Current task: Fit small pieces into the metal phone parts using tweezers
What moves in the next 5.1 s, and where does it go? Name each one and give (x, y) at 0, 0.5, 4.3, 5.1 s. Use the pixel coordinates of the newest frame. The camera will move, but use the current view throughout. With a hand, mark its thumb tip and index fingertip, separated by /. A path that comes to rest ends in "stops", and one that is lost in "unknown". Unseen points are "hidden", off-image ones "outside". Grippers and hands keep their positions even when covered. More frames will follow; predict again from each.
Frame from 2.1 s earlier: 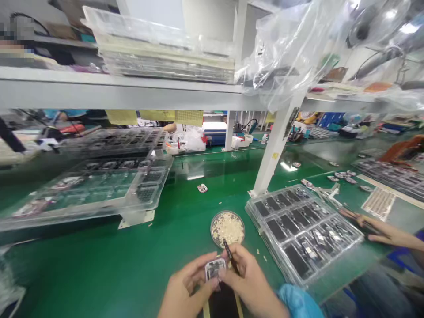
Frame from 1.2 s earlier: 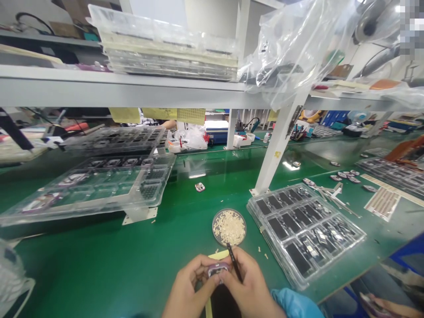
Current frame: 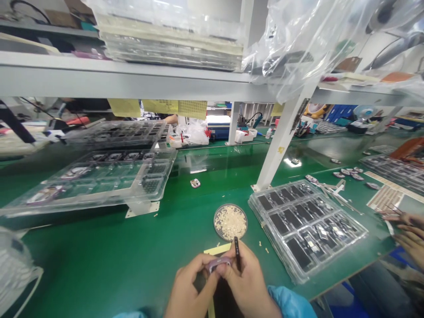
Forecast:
small purple-edged metal housing: (195, 183) (195, 183) hidden (173, 185)
black tweezers: (237, 254) hidden (256, 235) (245, 241)
left hand: (221, 267)/(223, 265) (216, 263)/(221, 262) (173, 215)/(176, 206) (184, 188)/(176, 184)
right hand: (218, 261)/(223, 265) (224, 259)/(223, 262) (247, 241)/(246, 252) (233, 247)/(233, 246)

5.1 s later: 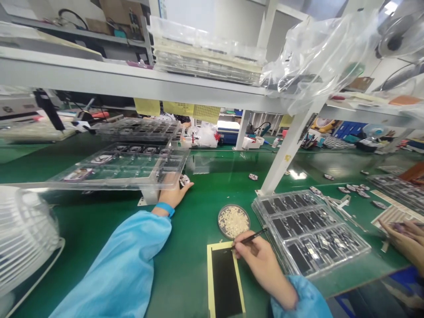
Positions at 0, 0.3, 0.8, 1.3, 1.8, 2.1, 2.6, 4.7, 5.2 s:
small purple-edged metal housing: (184, 180) (198, 224) (202, 251) (206, 252) (208, 253) (208, 253) (208, 253) hidden (217, 252)
black tweezers: (248, 238) (232, 233) (232, 235) (245, 246) (243, 249) (239, 248) (240, 246) (323, 197) (316, 190)
small electronic insert: hidden hidden hidden hidden hidden hidden hidden (319, 199) (308, 193)
left hand: (192, 185)/(185, 180) (206, 232)/(203, 214) (204, 261)/(213, 241) (214, 244)/(214, 244) stops
right hand: (236, 242)/(236, 242) (220, 237)/(223, 237) (222, 238)/(224, 240) (230, 248)/(229, 248) (225, 250)/(223, 249) (225, 249)/(223, 248) (225, 248)/(223, 249) (315, 197)/(317, 204) (303, 191)/(305, 192)

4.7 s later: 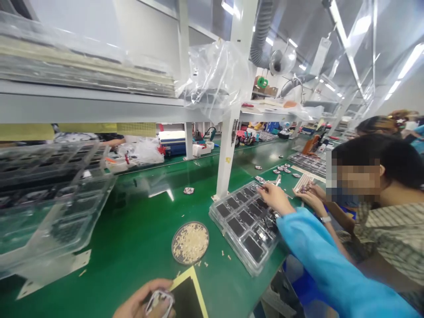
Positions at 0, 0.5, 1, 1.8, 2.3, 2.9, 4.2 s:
small purple-edged metal housing: hidden (171, 298) (168, 289) (172, 291) (171, 297) (171, 303) (170, 294)
black tweezers: (262, 186) (256, 183) (196, 268) (195, 267) (184, 280) (191, 281) (199, 245)
small electronic insert: (260, 189) (252, 186) (171, 289) (173, 290) (171, 297) hidden (170, 294)
right hand: (257, 188)/(260, 193) (248, 187)/(250, 186) (175, 291)/(182, 294) (175, 282)/(187, 290) (165, 300)/(178, 293) (167, 303)/(179, 301) (194, 254)/(195, 262)

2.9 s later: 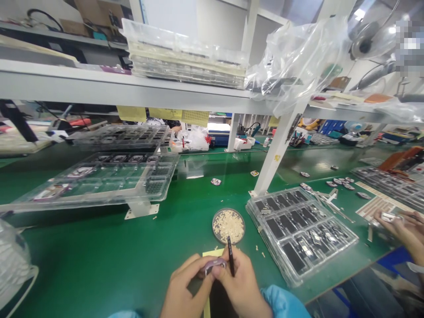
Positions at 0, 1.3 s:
black tweezers: (231, 256) (238, 229)
left hand: (216, 268)/(221, 256) (209, 259)/(213, 249)
right hand: (212, 264)/(219, 267) (233, 235)/(233, 242)

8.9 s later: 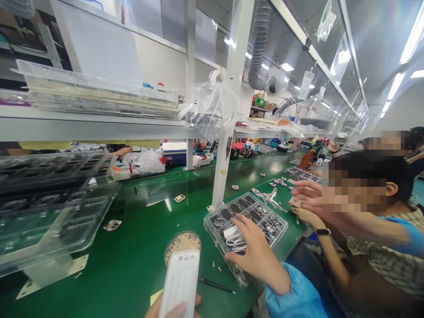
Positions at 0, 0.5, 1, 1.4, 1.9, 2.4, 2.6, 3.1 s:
white power bank: hidden hidden (125, 287) (107, 305) stops
white charger plug: (231, 233) (234, 230) (224, 237) (150, 290) (147, 291) (144, 295) (150, 299) (154, 304)
coiled white cable: (238, 244) (246, 242) (241, 252) (173, 290) (178, 277) (177, 288) (183, 290) (184, 285)
right hand: (233, 253)/(232, 222) (241, 229)/(238, 221) (233, 232)/(229, 228) (167, 285)/(161, 267) (181, 262)/(176, 243) (173, 274)/(166, 268) (178, 275)/(173, 279) (178, 268)/(178, 273)

